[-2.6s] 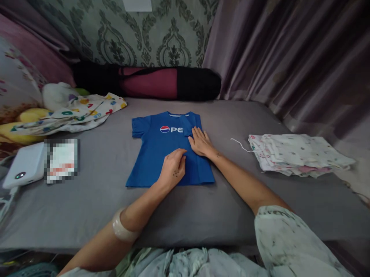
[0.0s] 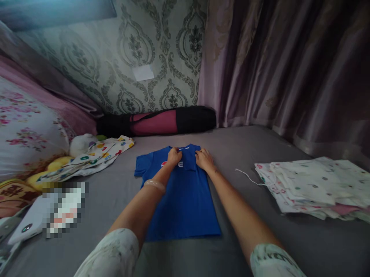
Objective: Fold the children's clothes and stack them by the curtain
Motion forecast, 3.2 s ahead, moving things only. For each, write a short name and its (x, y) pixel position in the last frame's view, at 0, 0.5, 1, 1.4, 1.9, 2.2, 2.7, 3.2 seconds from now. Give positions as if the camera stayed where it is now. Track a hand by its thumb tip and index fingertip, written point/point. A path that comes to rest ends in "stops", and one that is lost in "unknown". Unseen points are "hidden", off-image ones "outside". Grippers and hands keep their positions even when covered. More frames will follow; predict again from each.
left hand: (181, 152)/(179, 150) (183, 153)/(181, 151) (189, 159)/(191, 153) (187, 162)/(194, 157) (176, 181)/(175, 170) (163, 192)/(159, 180) (156, 195)/(153, 183) (157, 197)/(154, 185)
right hand: (196, 155)/(195, 152) (195, 154)/(195, 150) (197, 155)/(195, 150) (199, 155)/(196, 150) (187, 154)/(192, 148) (187, 156)/(193, 149) (184, 151)/(190, 145) (183, 152)/(189, 146)

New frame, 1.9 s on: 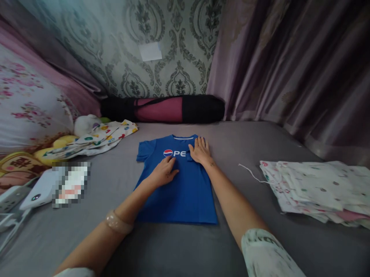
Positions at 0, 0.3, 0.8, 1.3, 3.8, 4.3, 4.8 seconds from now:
blue Pepsi T-shirt: (176, 178) (176, 178) (176, 178) (176, 178) (153, 180) (160, 179) (161, 175)
left hand: (177, 170)/(176, 159) (164, 179)/(160, 167) (157, 181)/(154, 169) (158, 183)/(155, 171) (143, 180)/(142, 174) (145, 178)/(144, 177) (144, 181)/(143, 181)

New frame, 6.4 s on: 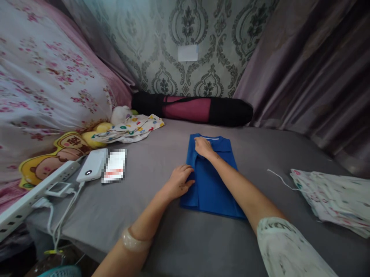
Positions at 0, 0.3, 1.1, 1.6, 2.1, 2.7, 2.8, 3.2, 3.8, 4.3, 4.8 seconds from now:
left hand: (193, 180)/(196, 172) (201, 185)/(197, 170) (187, 165)/(188, 160) (173, 163)/(177, 156) (172, 162)/(175, 157) (172, 161)/(175, 158) (173, 161)/(176, 158) (186, 147)/(191, 146) (194, 142)/(199, 140) (190, 140)/(195, 137) (198, 170)/(196, 162)
right hand: (197, 142)/(195, 139) (186, 142)/(190, 139) (185, 144)/(189, 139) (183, 152)/(189, 145) (179, 175)/(183, 162) (176, 187)/(176, 177) (182, 176)/(180, 173) (211, 143)/(213, 143) (203, 141)/(201, 139) (198, 151)/(191, 150) (190, 142)/(193, 136)

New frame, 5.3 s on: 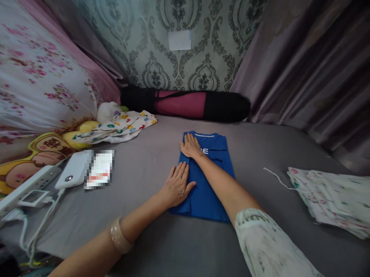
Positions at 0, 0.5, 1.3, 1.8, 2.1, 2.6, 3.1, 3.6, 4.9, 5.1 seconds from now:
blue Pepsi T-shirt: (204, 175) (204, 175) (204, 175) (204, 175) (204, 175) (204, 175) (204, 175) (208, 173) (207, 166) (207, 165)
left hand: (196, 183)/(189, 166) (197, 193)/(190, 174) (200, 182)/(191, 166) (195, 188)/(190, 171) (196, 201)/(191, 180) (197, 213)/(194, 187) (198, 227)/(198, 199) (198, 215)/(196, 210) (185, 179)/(183, 177) (184, 178)/(182, 175)
right hand: (182, 141)/(186, 135) (180, 149)/(186, 141) (209, 154)/(214, 146) (217, 166)/(219, 154) (219, 188)/(223, 172) (220, 198)/(223, 179) (216, 219)/(218, 195) (208, 222)/(208, 200) (235, 186)/(233, 189) (235, 185)/(232, 184)

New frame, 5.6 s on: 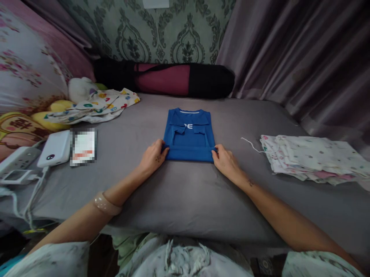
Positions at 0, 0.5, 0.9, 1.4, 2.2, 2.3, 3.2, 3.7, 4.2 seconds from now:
blue Pepsi T-shirt: (190, 137) (189, 136) (189, 136) (189, 136) (189, 136) (189, 136) (190, 135) (189, 136) (190, 156)
left hand: (167, 148)/(166, 144) (186, 168)/(187, 151) (184, 168)/(185, 152) (176, 159)/(179, 145) (174, 153)/(174, 141) (174, 154)/(174, 142) (182, 155)/(182, 155) (163, 153)/(174, 148) (157, 181)/(174, 174)
right hand: (214, 152)/(214, 149) (190, 166)/(187, 152) (188, 167)/(183, 154) (199, 161)/(193, 149) (205, 154)/(204, 141) (205, 154)/(203, 142) (193, 158)/(187, 152) (218, 156)/(202, 147) (231, 182)/(206, 174)

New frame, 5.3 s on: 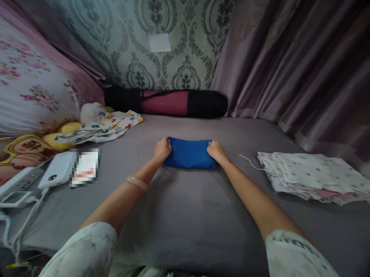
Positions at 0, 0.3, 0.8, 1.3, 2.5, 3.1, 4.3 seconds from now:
left hand: (169, 141)/(170, 142) (170, 141)/(170, 142) (170, 142)/(167, 143) (170, 154)/(164, 150) (186, 153)/(184, 145) (187, 148)/(185, 141) (179, 147)/(174, 141)
right hand: (209, 142)/(207, 143) (210, 143)/(210, 144) (211, 143)/(213, 143) (211, 150)/(213, 146) (188, 154)/(187, 145) (190, 149)/(190, 141) (199, 148)/(204, 141)

